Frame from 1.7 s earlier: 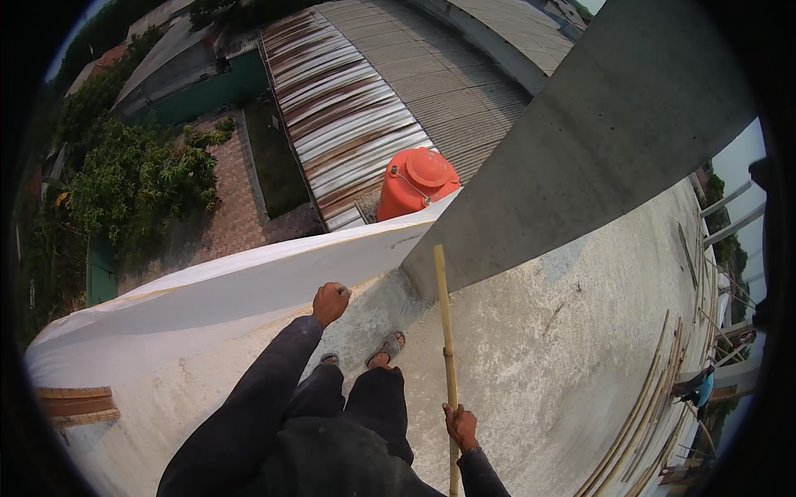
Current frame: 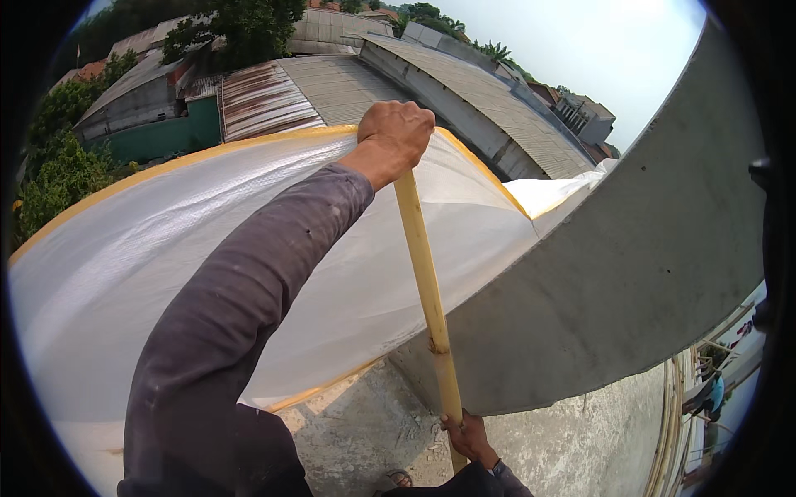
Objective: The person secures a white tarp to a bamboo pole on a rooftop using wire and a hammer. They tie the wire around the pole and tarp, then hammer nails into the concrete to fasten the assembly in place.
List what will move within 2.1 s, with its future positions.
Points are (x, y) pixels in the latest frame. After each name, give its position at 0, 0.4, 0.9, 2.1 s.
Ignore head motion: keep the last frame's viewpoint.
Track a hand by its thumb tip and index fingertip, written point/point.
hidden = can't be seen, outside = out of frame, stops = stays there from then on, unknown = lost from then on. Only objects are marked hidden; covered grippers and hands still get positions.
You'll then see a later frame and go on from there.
bamboo pole: (434, 321) (414, 325) (416, 364) (471, 300)
white tarp with yellow edge: (317, 286) (264, 278) (266, 250) (339, 262)
left hand: (418, 136)/(405, 135) (380, 190)/(379, 191) (428, 172)/(418, 177) (453, 133)/(452, 129)
right hand: (442, 415)/(446, 418) (440, 437)/(453, 440) (435, 450)/(451, 454) (462, 413)/(473, 405)

